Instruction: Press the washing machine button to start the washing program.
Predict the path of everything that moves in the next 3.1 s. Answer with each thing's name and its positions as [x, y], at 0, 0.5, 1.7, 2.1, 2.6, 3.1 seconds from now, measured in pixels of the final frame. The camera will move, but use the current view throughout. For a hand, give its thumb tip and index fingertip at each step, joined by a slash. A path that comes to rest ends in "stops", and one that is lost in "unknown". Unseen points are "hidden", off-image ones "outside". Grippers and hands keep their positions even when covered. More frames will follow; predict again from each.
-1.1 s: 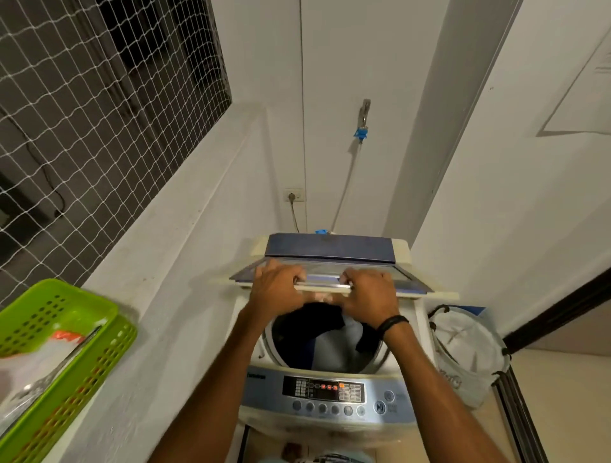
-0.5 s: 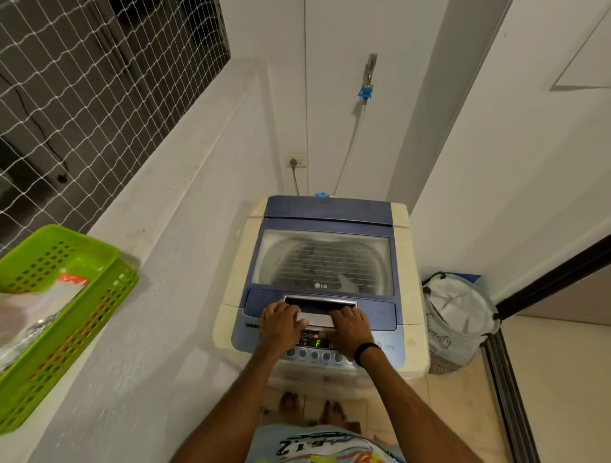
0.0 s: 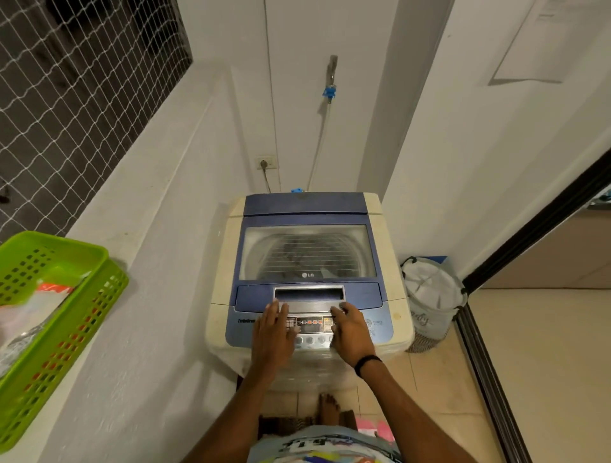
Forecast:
left hand: [297, 328]/[285, 305] [281, 356]/[260, 328] [286, 353]/[262, 329] stops
right hand: [339, 330]/[334, 312] [337, 379]/[351, 341] [345, 375]/[353, 337] [359, 371]/[365, 330] [362, 362]/[363, 329] [370, 350]/[362, 332]

